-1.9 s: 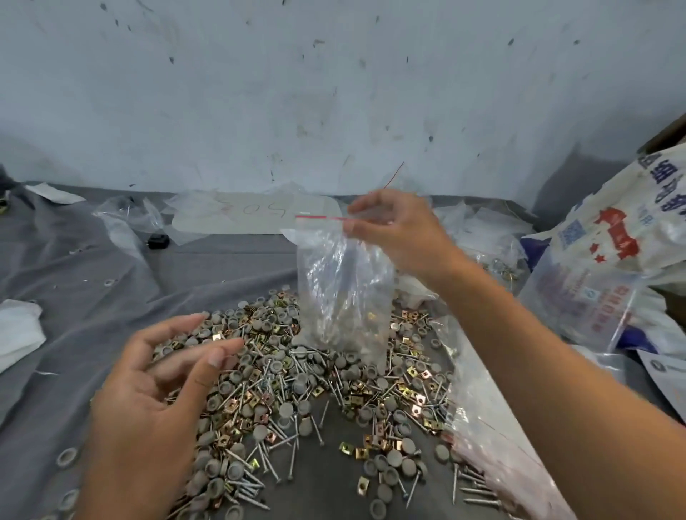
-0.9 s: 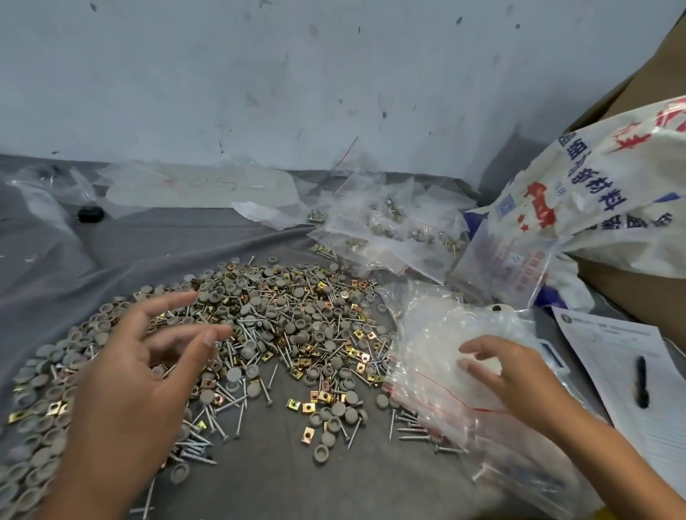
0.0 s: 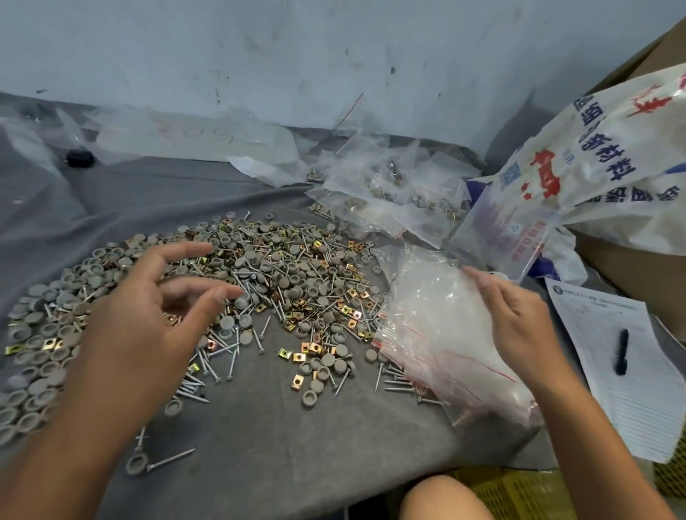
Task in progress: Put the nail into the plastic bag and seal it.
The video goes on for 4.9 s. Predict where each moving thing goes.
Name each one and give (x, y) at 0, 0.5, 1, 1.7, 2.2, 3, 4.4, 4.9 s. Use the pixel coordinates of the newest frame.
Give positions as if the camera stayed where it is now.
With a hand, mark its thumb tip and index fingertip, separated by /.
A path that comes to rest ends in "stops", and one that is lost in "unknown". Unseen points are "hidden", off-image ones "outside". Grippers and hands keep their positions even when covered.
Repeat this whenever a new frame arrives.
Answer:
clear zip bag with red stripe: (434, 295) (281, 260) (228, 287) (218, 292) (236, 293) (254, 313) (250, 310) (255, 316)
left hand: (225, 285)/(210, 247) (242, 275)/(243, 247) (229, 270)/(228, 262) (174, 280)/(195, 276) (246, 315)/(247, 289) (280, 340)/(273, 294) (268, 341)/(265, 290) (277, 344)/(271, 294)
right hand: (480, 272)/(462, 262) (327, 194)/(282, 207) (238, 264)/(250, 273) (248, 303)/(251, 306) (315, 391)/(306, 380) (267, 326)/(270, 297) (291, 364)/(292, 353) (277, 305)/(276, 299)

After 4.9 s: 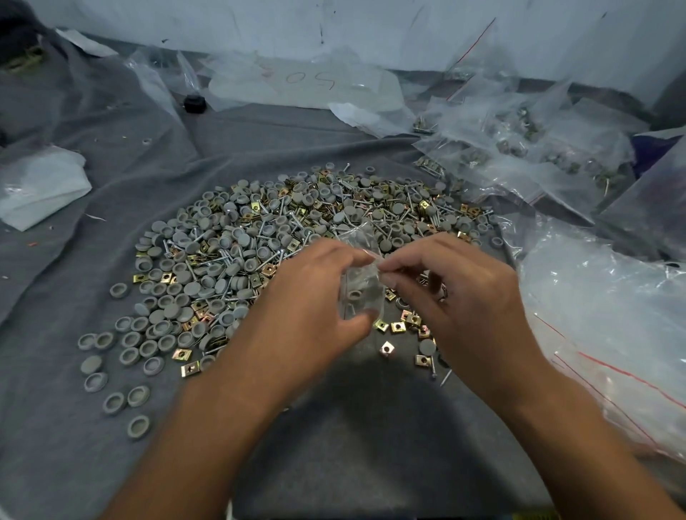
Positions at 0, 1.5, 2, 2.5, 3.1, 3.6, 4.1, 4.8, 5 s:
left hand: (386, 316)/(381, 256) (377, 310)/(372, 250) (377, 310)/(374, 254) (374, 310)/(369, 250) (370, 311)/(366, 252) (370, 311)/(366, 251) (379, 306)/(372, 256) (374, 314)/(370, 252) (376, 314)/(372, 252)
right hand: (391, 270)/(390, 263) (386, 322)/(387, 310) (386, 270)/(389, 258) (390, 302)/(381, 295) (379, 285)/(376, 281) (375, 350)/(373, 331) (367, 278)/(371, 253) (397, 337)/(391, 316) (398, 336)/(389, 329)

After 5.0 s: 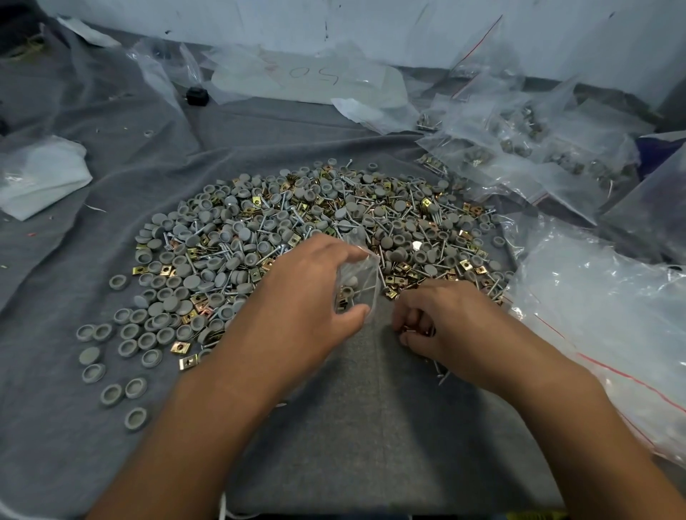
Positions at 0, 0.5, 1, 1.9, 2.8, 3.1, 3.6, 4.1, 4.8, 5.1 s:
right hand: (398, 334)/(388, 326) (378, 271)/(385, 234) (384, 297)/(386, 271) (400, 255)/(404, 236) (404, 315)/(415, 315) (406, 304)/(421, 319) (404, 272)/(404, 263) (403, 258)/(403, 257) (412, 309)/(436, 312) (416, 307)/(440, 323)

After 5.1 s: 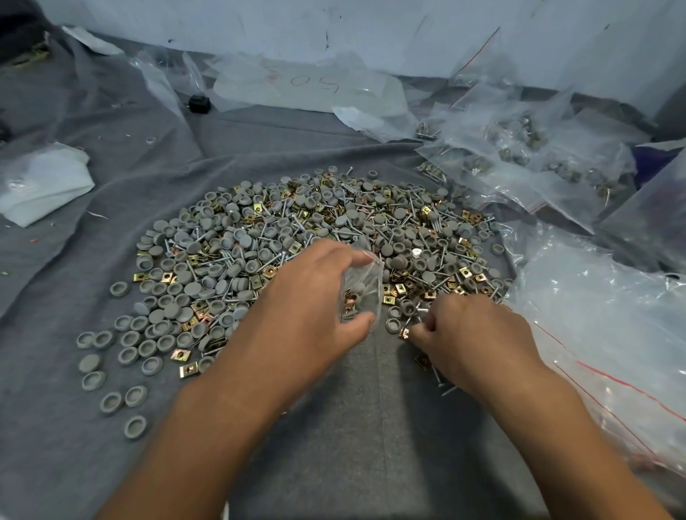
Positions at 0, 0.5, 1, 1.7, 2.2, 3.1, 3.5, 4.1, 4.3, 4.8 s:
clear zip bag with red stripe: (361, 286) (362, 289) (361, 291) (361, 288) (361, 288) (290, 218) (305, 256) (298, 249) (264, 221) (223, 198)
left hand: (383, 316)/(381, 253) (383, 315)/(381, 253) (388, 310)/(385, 255) (383, 314)/(380, 251) (384, 314)/(382, 252) (312, 235)/(301, 180) (329, 273)/(328, 219) (322, 260)/(316, 204) (271, 215)/(269, 175) (159, 171)/(186, 170)
right hand: (416, 315)/(441, 330) (400, 281)/(407, 289) (382, 278)/(379, 257) (411, 315)/(407, 298) (421, 307)/(413, 306) (369, 279)/(367, 271) (361, 303)/(356, 288) (377, 242)/(377, 237) (361, 279)/(358, 266) (367, 262)/(356, 257)

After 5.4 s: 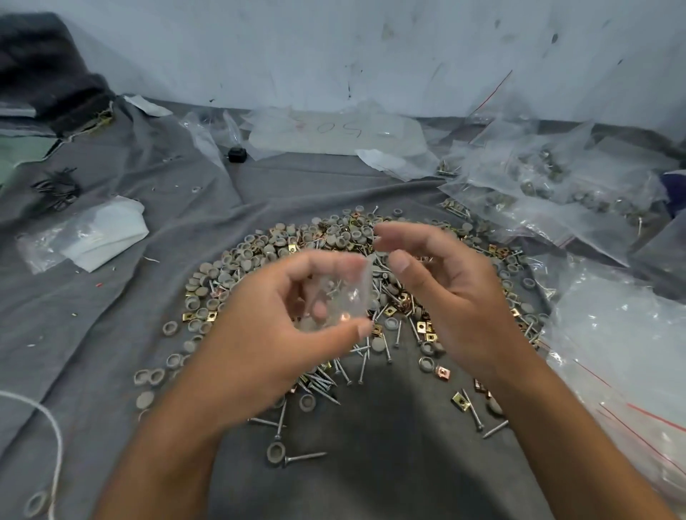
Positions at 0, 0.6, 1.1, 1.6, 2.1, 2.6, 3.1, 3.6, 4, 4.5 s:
clear zip bag with red stripe: (341, 295) (357, 310) (359, 304) (372, 303) (369, 313) (383, 302) (379, 304) (379, 312) (379, 323) (379, 324)
left hand: (373, 327)/(361, 263) (361, 334)/(375, 282) (337, 273)/(309, 237) (351, 281)/(325, 246) (353, 285)/(332, 241) (347, 281)/(314, 241) (339, 278)/(317, 250) (355, 288)/(329, 252) (376, 294)/(345, 247) (380, 294)/(344, 255)
right hand: (393, 252)/(377, 232) (387, 288)/(381, 280) (399, 272)/(393, 276) (410, 265)/(405, 275) (394, 274)/(390, 278) (425, 262)/(414, 265) (425, 263)/(418, 271) (404, 285)/(403, 263) (383, 294)/(382, 292) (383, 297)/(378, 292)

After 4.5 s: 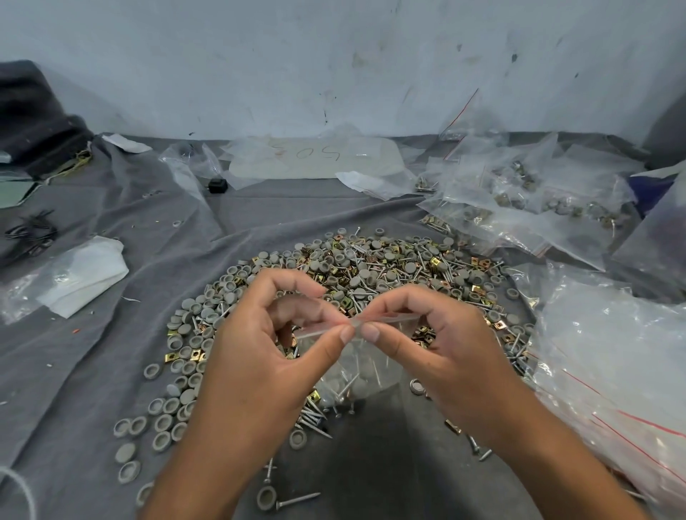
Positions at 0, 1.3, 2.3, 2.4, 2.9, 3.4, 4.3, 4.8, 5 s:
clear zip bag with red stripe: (360, 356) (364, 351) (366, 361) (365, 365) (426, 169) (480, 205) stops
clear zip bag with red stripe: hidden hidden hidden hidden hidden hidden (421, 314) (400, 329) (387, 326)
left hand: (357, 326)/(320, 288) (344, 327)/(308, 305) (349, 328)/(315, 311) (341, 333)/(317, 321) (287, 283)/(273, 255) (280, 277)/(300, 276) (381, 310)/(392, 308) (385, 327)/(372, 305) (378, 324)/(362, 307)
right hand: (362, 328)/(357, 323) (382, 312)/(377, 319) (378, 327)/(402, 291) (383, 337)/(408, 295) (459, 113)/(467, 108) (553, 279)/(565, 272) (436, 249)/(415, 247) (414, 267)/(390, 262) (404, 267)/(399, 263)

